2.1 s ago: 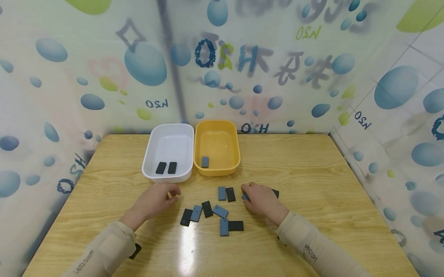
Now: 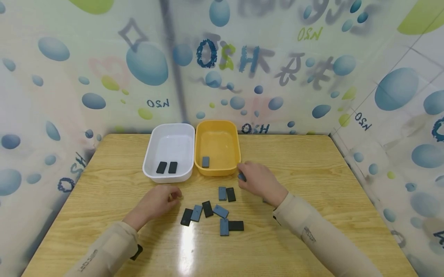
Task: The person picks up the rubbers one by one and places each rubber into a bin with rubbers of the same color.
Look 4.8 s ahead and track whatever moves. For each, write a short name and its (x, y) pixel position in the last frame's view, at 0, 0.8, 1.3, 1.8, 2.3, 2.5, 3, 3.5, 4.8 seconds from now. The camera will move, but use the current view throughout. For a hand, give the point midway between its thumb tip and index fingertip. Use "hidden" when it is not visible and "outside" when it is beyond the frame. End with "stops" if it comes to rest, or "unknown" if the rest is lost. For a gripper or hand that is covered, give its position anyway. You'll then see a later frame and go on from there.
blue rubber: (242, 177) (225, 164) (223, 156) (219, 155) hidden hidden hidden hidden (217, 162)
right hand: (238, 178) (222, 165) (220, 156) (215, 157) (211, 158) (211, 157) (212, 159) (211, 160) (228, 157)

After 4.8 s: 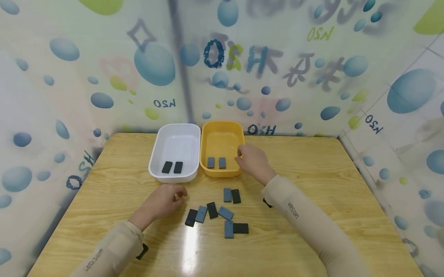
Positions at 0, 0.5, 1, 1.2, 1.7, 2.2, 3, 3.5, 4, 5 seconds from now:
black rubber: (191, 218) (191, 218) (191, 218) (191, 218) (191, 218) (192, 217) (192, 216) (192, 213) (192, 212) (189, 199)
left hand: (181, 199) (184, 202) (188, 207) (189, 208) (192, 212) (194, 213) (192, 214) (191, 216) (191, 215) (190, 203)
right hand: (234, 159) (247, 165) (255, 176) (257, 178) (257, 181) stops

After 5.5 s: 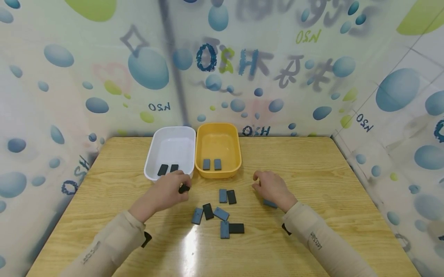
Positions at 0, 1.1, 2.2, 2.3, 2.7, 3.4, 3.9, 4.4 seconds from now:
black rubber: (184, 189) (178, 162) (182, 162) (182, 162) (184, 166) hidden hidden hidden
left hand: (185, 192) (178, 164) (181, 161) (182, 162) (184, 165) stops

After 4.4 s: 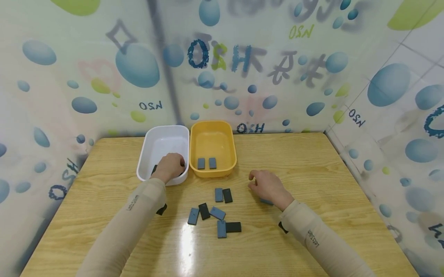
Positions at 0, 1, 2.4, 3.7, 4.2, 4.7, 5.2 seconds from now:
left hand: (180, 166) (170, 157) (177, 200) stops
right hand: (245, 183) (247, 184) (243, 190) (212, 192) (210, 194) (209, 197) (207, 197)

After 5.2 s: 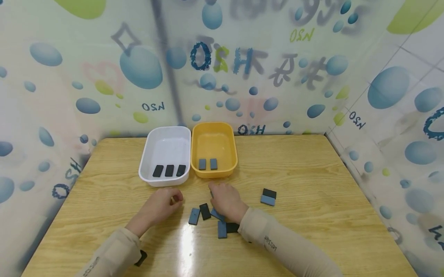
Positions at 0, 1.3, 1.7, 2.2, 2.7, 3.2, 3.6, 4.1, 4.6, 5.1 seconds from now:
blue rubber: hidden (223, 183) (224, 175) (224, 166) (222, 160) (220, 153) (218, 155) hidden hidden hidden
right hand: (208, 197) (219, 184) (219, 176) (220, 167) (218, 161) (216, 154) (216, 156) (217, 159) stops

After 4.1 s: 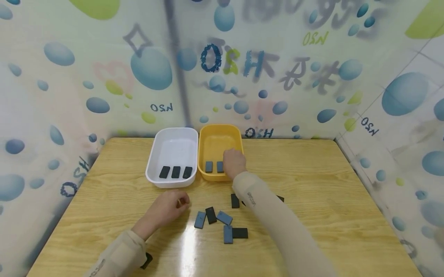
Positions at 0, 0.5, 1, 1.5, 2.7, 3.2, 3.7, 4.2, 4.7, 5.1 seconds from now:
left hand: (185, 205) (185, 205) (184, 205) (186, 204) (191, 203) (194, 204) (203, 207) (210, 208) (211, 210) (212, 211)
right hand: (224, 162) (224, 164) (225, 162) (231, 155) (253, 173) (255, 182) (256, 184) (257, 186) stops

